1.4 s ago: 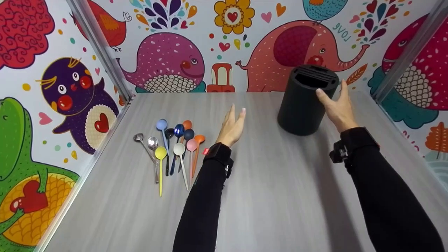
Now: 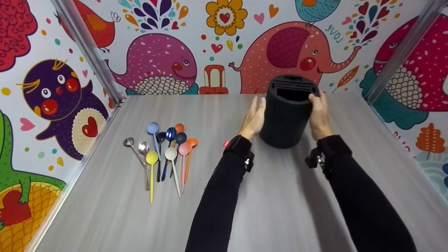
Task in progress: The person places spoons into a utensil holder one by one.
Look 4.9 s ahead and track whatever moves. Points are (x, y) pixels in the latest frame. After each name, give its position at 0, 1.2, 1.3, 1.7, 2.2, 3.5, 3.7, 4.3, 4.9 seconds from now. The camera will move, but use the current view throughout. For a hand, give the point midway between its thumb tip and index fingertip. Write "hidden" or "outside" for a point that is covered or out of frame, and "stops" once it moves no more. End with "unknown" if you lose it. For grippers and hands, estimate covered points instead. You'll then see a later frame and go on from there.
black cylindrical utensil holder: (288, 111) (277, 124) (274, 125) (260, 131) (253, 140) stops
left hand: (259, 99) (256, 101) (253, 102) (239, 107) (229, 117) (229, 120) (229, 120) (178, 136) (173, 170)
right hand: (314, 94) (300, 103) (297, 104) (284, 110) (278, 120) (273, 113) stops

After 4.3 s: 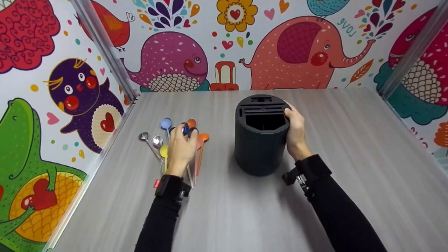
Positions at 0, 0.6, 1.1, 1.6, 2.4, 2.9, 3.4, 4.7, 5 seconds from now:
white spoon: (190, 176) (187, 156) (182, 149) (187, 133) (216, 96) (258, 75) (273, 85) (280, 124) (280, 124)
left hand: (190, 130) (185, 163) (182, 164) (189, 138) (222, 99) (267, 79) (284, 91) (258, 71) (240, 73)

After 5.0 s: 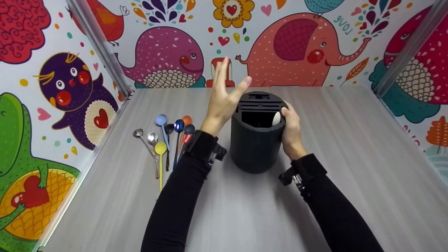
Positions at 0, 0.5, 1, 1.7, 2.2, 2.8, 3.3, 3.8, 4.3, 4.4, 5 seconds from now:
pink spoon: (193, 151) (193, 151) (193, 146) (193, 143) (191, 139) (190, 136) (196, 120) (204, 104) (219, 81) (222, 78) (260, 77)
left hand: (236, 70) (198, 98) (195, 129) (191, 144) (193, 149) (194, 139) (200, 122) (210, 108) (226, 85) (231, 83) (264, 82)

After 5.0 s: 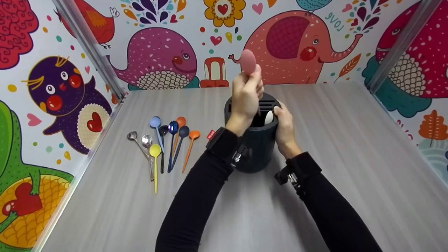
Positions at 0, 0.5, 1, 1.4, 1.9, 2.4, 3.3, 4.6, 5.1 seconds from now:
pink spoon: (251, 76) (263, 86) (259, 107) (255, 124) stops
bright orange spoon: (190, 147) (190, 147) (190, 147) (190, 147) (190, 147) (190, 147) (190, 147) (190, 142) (194, 135)
left hand: (256, 81) (276, 87) (273, 82) (261, 81) (242, 78) (203, 89) (190, 137) (190, 152) (198, 140)

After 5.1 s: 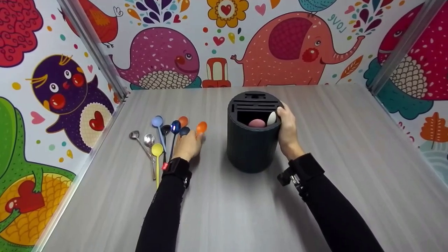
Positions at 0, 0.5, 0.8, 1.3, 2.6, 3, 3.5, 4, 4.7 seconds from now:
bright orange spoon: (197, 134) (199, 125) (204, 115) (211, 89) (263, 74) (265, 80) (274, 109) stops
left hand: (200, 140) (201, 132) (206, 122) (214, 99) (269, 83) (274, 86) (274, 72) (261, 74) (219, 84)

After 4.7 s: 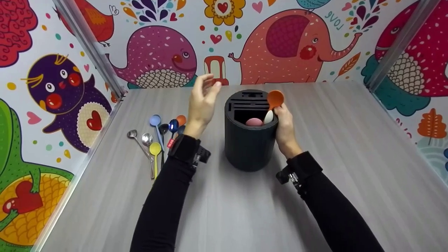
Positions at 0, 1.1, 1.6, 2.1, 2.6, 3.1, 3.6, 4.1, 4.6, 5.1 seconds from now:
matte dark navy spoon: (181, 131) (181, 131) (181, 131) (176, 136) (179, 132) (185, 127) (191, 114) (202, 94) (212, 69) (235, 64)
left hand: (216, 82) (181, 130) (180, 146) (176, 146) (180, 142) (185, 135) (192, 120) (205, 99) (218, 76) (241, 73)

